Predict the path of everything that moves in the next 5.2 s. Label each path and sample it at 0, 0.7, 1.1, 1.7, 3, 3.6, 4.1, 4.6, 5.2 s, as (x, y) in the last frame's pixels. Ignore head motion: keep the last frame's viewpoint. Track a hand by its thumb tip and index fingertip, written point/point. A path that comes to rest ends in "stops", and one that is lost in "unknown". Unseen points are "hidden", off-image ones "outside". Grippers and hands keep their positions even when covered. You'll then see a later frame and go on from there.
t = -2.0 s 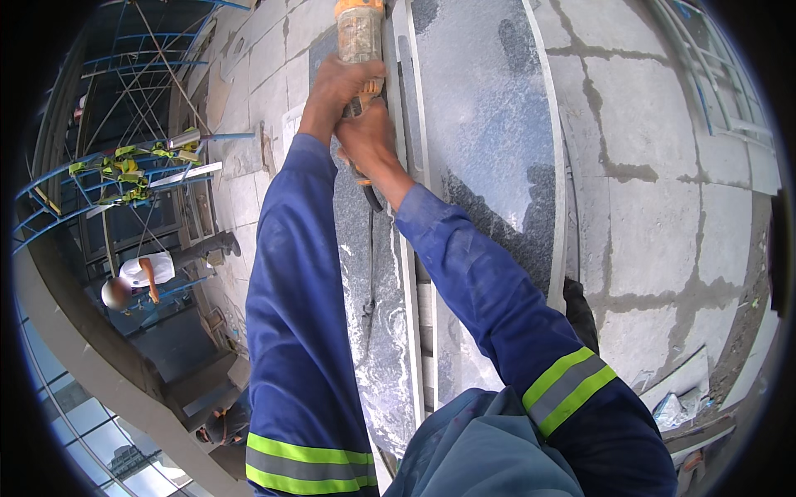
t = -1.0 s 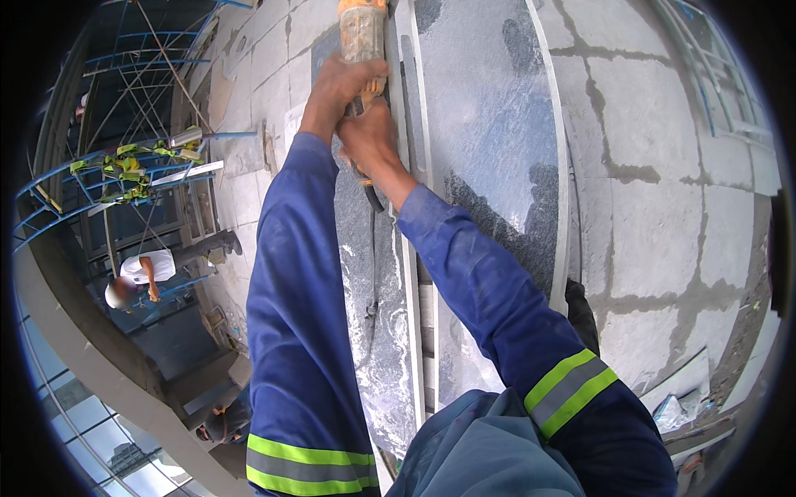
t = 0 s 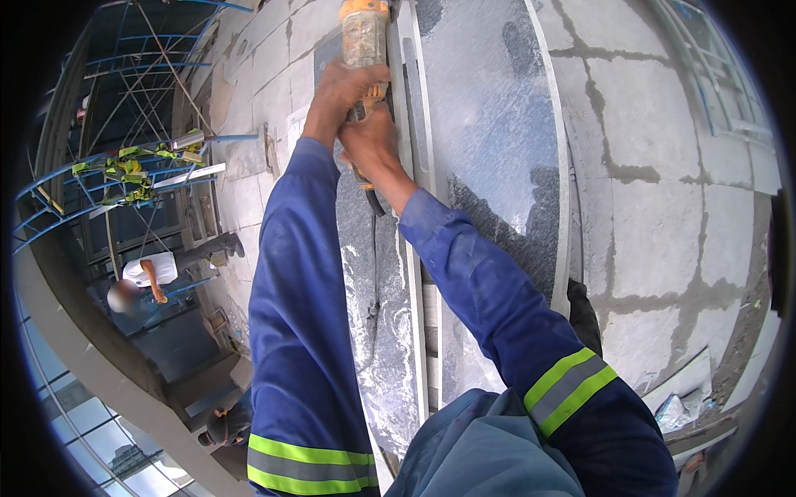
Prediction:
left hand: (389, 76)/(373, 69) (388, 82)/(369, 72) (387, 76)/(370, 75) (383, 71)/(365, 69) (388, 75)/(370, 74) (380, 51)/(372, 60) (387, 64)/(375, 69) stops

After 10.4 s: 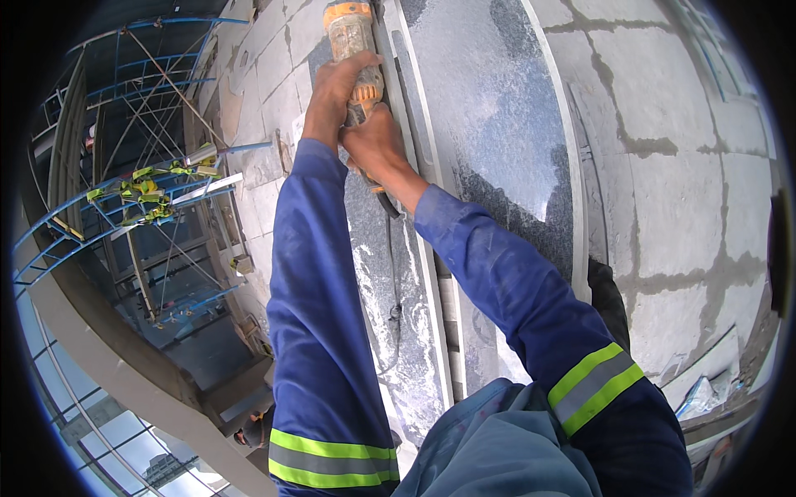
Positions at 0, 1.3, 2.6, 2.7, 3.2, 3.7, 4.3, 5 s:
right hand: (341, 132)/(355, 125) (343, 142)/(351, 139) (336, 148)/(361, 135) (337, 149)/(362, 136) (338, 139)/(360, 127) (336, 143)/(363, 131) (339, 138)/(356, 130) (343, 145)/(354, 140)

